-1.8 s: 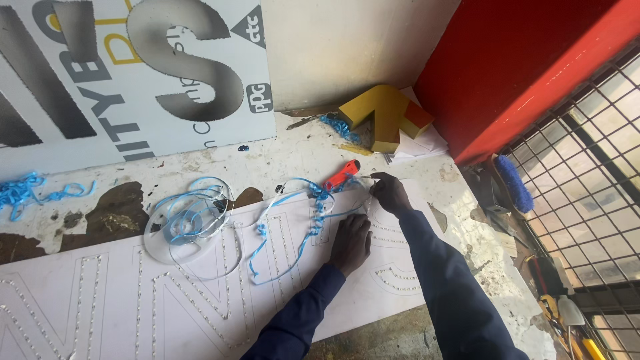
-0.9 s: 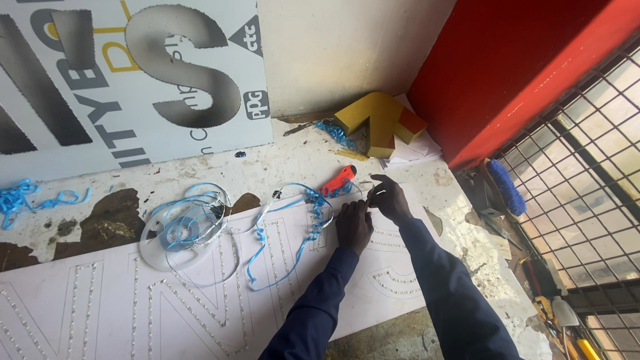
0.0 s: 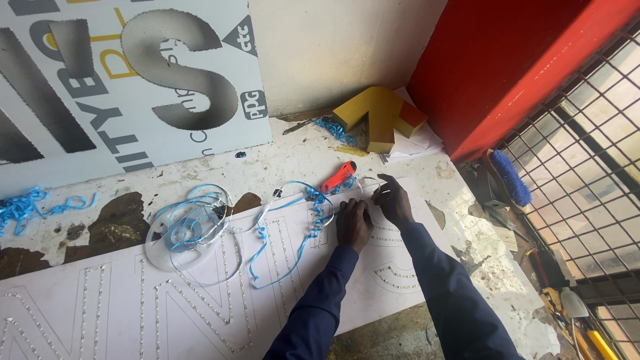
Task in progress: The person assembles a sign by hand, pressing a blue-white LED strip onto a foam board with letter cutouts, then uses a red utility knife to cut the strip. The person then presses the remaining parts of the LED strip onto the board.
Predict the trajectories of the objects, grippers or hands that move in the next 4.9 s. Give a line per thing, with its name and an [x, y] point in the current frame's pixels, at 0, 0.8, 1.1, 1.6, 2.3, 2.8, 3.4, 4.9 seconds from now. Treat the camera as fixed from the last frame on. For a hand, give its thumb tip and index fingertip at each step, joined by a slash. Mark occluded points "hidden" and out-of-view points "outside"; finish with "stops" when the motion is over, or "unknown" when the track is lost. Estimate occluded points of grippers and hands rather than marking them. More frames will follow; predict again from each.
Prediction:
left hand: [365, 212]/[367, 211] [368, 204]/[366, 208] [372, 204]/[369, 206] [368, 204]/[370, 206] [368, 208]/[371, 208] [376, 216]/[375, 208] [388, 218]/[384, 203] [394, 218]/[388, 202]
right hand: [375, 198]/[378, 176] [373, 200]/[381, 183] [374, 200]/[381, 183] [381, 201]/[372, 187] [390, 195]/[386, 195] [387, 197]/[383, 196] [396, 201]/[395, 196] [402, 214]/[397, 208]

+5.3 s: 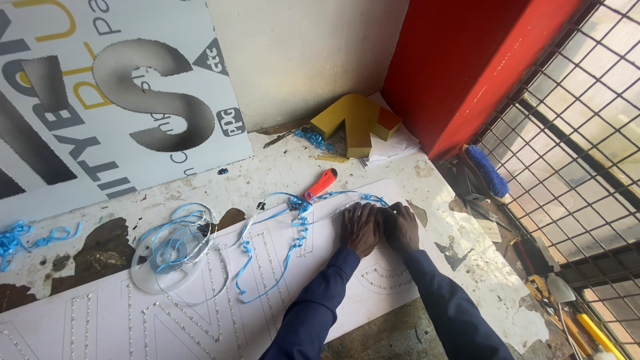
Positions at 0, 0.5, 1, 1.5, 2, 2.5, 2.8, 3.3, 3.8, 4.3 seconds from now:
left hand: [376, 222]/[375, 207] [380, 221]/[378, 207] [379, 223]/[379, 208] [374, 222]/[368, 196] [363, 222]/[368, 194] [374, 256]/[366, 250] [375, 226]/[377, 205] [379, 221]/[374, 205] [376, 221]/[377, 204] [377, 222]/[377, 210]
right hand: [383, 219]/[378, 211] [389, 217]/[389, 209] [399, 206]/[402, 210] [399, 204]/[398, 204] [391, 239]/[385, 233] [383, 214]/[397, 202] [388, 215]/[388, 212] [387, 208]/[387, 204] [386, 215]/[379, 209] [387, 220]/[387, 208]

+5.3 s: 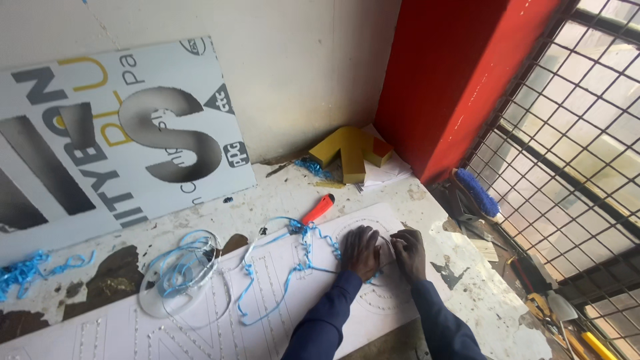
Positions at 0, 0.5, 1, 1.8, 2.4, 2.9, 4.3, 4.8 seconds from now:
red utility knife: [318, 209] [318, 209] [346, 203] [397, 221] [400, 222] [393, 244] [391, 250] [391, 249]
left hand: [381, 246]/[378, 233] [369, 255]/[367, 234] [380, 249]/[378, 232] [377, 238]/[387, 227] stops
right hand: [392, 238]/[390, 234] [327, 221]/[308, 211] [360, 209]/[348, 197] [394, 239]/[401, 227] [394, 237]/[401, 227] [383, 263]/[396, 236] [390, 273]/[389, 246] [392, 274]/[390, 247]

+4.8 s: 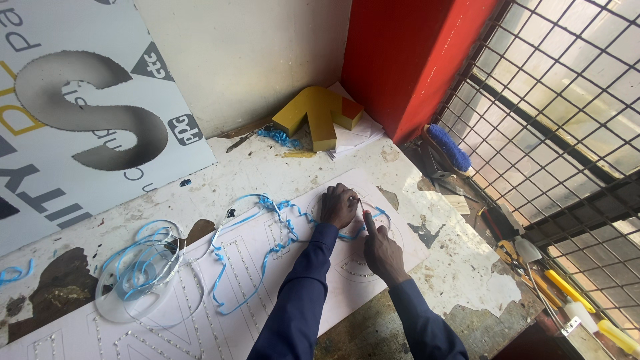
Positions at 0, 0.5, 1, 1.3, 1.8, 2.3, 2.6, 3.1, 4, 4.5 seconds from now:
red utility knife: [366, 216] [365, 216] [365, 218] [366, 226] [365, 227] [364, 228] [365, 228] [365, 229] [365, 231] [380, 236]
right hand: [369, 240]/[366, 213] [366, 239]/[365, 218] [365, 241]/[364, 213] [364, 241]/[363, 213] [360, 240]/[361, 213] [360, 240]/[361, 213] [361, 241]/[362, 213] [360, 241]/[362, 214] [357, 245]/[359, 216] [369, 245]/[379, 217]

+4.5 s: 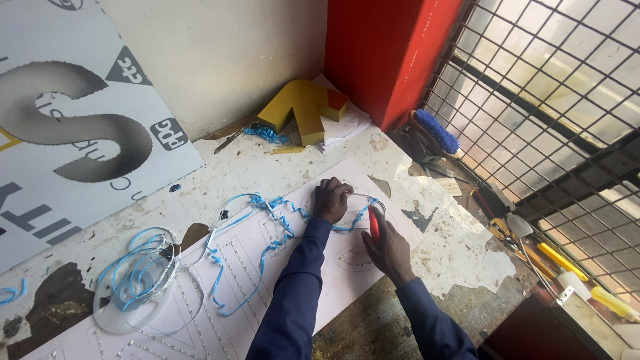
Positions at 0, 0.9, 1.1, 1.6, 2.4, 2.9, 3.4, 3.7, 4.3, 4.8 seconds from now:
red utility knife: [373, 224] [368, 247] [368, 247] [368, 247] [368, 247] [368, 247] [368, 247] [358, 242] [357, 274] [352, 315]
blue-white LED strip: [269, 205] [270, 206] [269, 205] [271, 208] [278, 205] [274, 220] [274, 220] [274, 220] [249, 246] [273, 273]
left hand: [346, 195]/[351, 194] [334, 192]/[342, 191] [337, 193]/[343, 191] [334, 202]/[342, 192] [326, 200]/[333, 182] [333, 203]/[332, 198] [327, 213]/[326, 200] [312, 259]/[313, 250] [269, 269]/[249, 249] [289, 286]/[289, 277]
right hand: [363, 234]/[371, 206] [360, 206]/[347, 196] [362, 209]/[350, 198] [360, 210]/[348, 198] [359, 201]/[345, 185] [354, 207]/[341, 190] [382, 225]/[375, 211] [367, 259]/[363, 241] [362, 262]/[346, 252] [346, 292]/[337, 300]

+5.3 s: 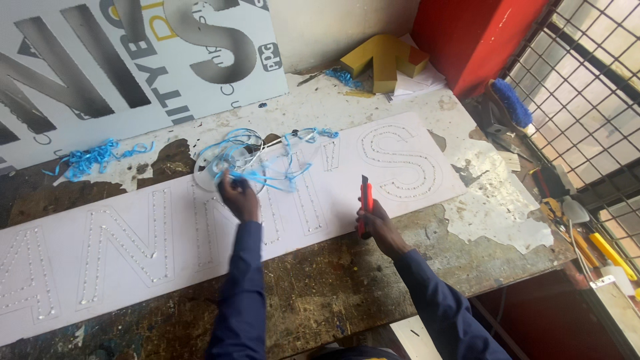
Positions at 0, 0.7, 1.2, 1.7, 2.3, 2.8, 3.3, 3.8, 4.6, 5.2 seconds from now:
red utility knife: [365, 205] [303, 207] stops
blue-white LED strip: [270, 165] [239, 158] stops
left hand: [238, 178]/[228, 168] [300, 150]/[304, 148] [337, 176]/[334, 172] [330, 176]/[330, 177] [329, 180]/[333, 179] [331, 179]/[333, 178] [330, 177]/[332, 174] [334, 175]/[337, 172] [324, 156]/[328, 148] [330, 149]/[328, 146]
right hand: [358, 211]/[360, 199] [332, 188]/[332, 177] [345, 176]/[345, 169] [345, 178]/[344, 170] [344, 177]/[343, 169] [345, 175]/[343, 166] [346, 174]/[345, 167] [345, 176]/[344, 169] [333, 168]/[334, 160] [330, 161]/[327, 160]

